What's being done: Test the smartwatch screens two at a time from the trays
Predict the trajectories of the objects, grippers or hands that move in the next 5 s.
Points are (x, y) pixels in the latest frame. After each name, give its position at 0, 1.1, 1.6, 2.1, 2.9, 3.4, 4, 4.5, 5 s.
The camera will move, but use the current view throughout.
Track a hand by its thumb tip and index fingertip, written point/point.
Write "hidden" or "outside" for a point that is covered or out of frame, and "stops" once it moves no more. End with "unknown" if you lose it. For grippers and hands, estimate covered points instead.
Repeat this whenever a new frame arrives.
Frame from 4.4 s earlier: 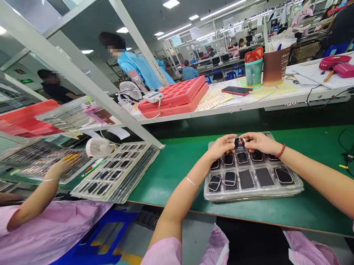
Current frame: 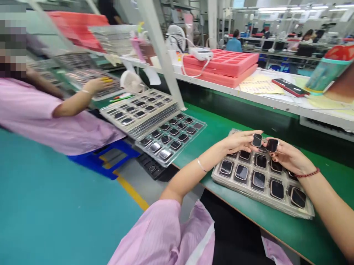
left hand: (256, 138)/(262, 132) (262, 140)/(265, 139) (264, 143)/(266, 140) (262, 143)/(265, 140) (259, 144)/(264, 137) (257, 144)/(263, 136) (261, 141)/(264, 134) (257, 144)/(264, 135) (262, 142)/(265, 140)

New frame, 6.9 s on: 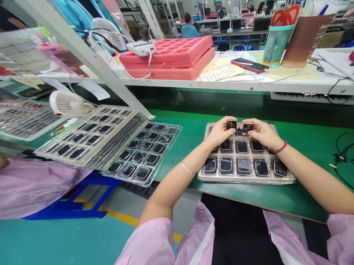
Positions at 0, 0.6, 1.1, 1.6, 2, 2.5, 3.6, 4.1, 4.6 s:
left hand: (234, 132)/(237, 121) (233, 133)/(237, 121) (235, 132)/(238, 122) (235, 132)/(238, 123) (236, 131)/(238, 123) (240, 127)/(237, 127) (237, 131)/(238, 124) (236, 133)/(238, 125) (235, 133)/(239, 122)

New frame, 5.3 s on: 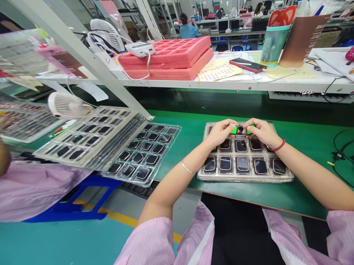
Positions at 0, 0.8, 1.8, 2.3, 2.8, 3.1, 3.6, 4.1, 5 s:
square smartwatch: (250, 130) (249, 128) (246, 129) (248, 127) (248, 125) (247, 126) (252, 124) (255, 117) (250, 126)
square smartwatch: (233, 129) (235, 128) (231, 126) (231, 124) (231, 124) (231, 124) (230, 118) (226, 116) (235, 127)
left hand: (237, 125)/(238, 126) (236, 134)/(240, 122) (234, 133)/(236, 121) (234, 133)/(235, 117) (235, 134)/(235, 119) (234, 134)/(236, 119) (230, 118)/(233, 116) (221, 113)/(236, 118) (237, 133)/(240, 122)
right hand: (244, 129)/(245, 129) (245, 134)/(243, 128) (247, 136)/(240, 125) (246, 135)/(242, 119) (247, 131)/(242, 120) (248, 134)/(241, 121) (250, 123)/(247, 117) (259, 113)/(246, 121) (245, 132)/(245, 124)

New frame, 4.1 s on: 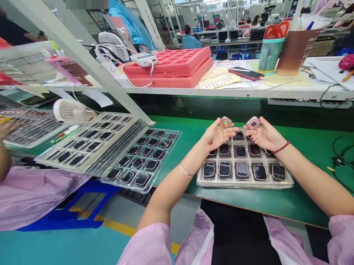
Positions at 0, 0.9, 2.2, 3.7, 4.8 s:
square smartwatch: (253, 123) (249, 132) (248, 133) (247, 134) (244, 136)
square smartwatch: (226, 122) (234, 132) (233, 132) (232, 132) outside
left hand: (220, 119)/(235, 124) (236, 138)/(239, 127) (235, 137)/(238, 128) (232, 138)/(237, 127) outside
right hand: (257, 119)/(245, 127) (244, 137)/(243, 129) (245, 139)/(242, 132) (245, 139)/(241, 132) (246, 132)/(240, 130)

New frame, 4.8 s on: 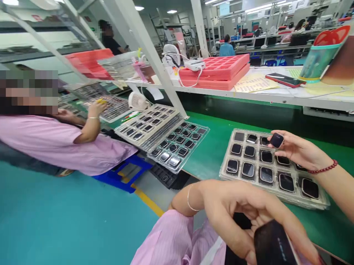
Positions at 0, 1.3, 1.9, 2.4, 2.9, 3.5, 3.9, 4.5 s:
square smartwatch: (277, 140) (284, 142) (277, 138) (290, 142) (315, 149) (275, 138) (274, 138) (274, 134)
square smartwatch: (275, 245) (276, 170) (262, 136) (260, 136) (257, 136) (259, 135) (259, 136) (261, 132)
left hand: outside (269, 186)/(292, 163) (264, 138)/(266, 133) unknown
right hand: (281, 136)/(273, 134) (288, 135)/(276, 134) (274, 141)/(269, 134) unknown

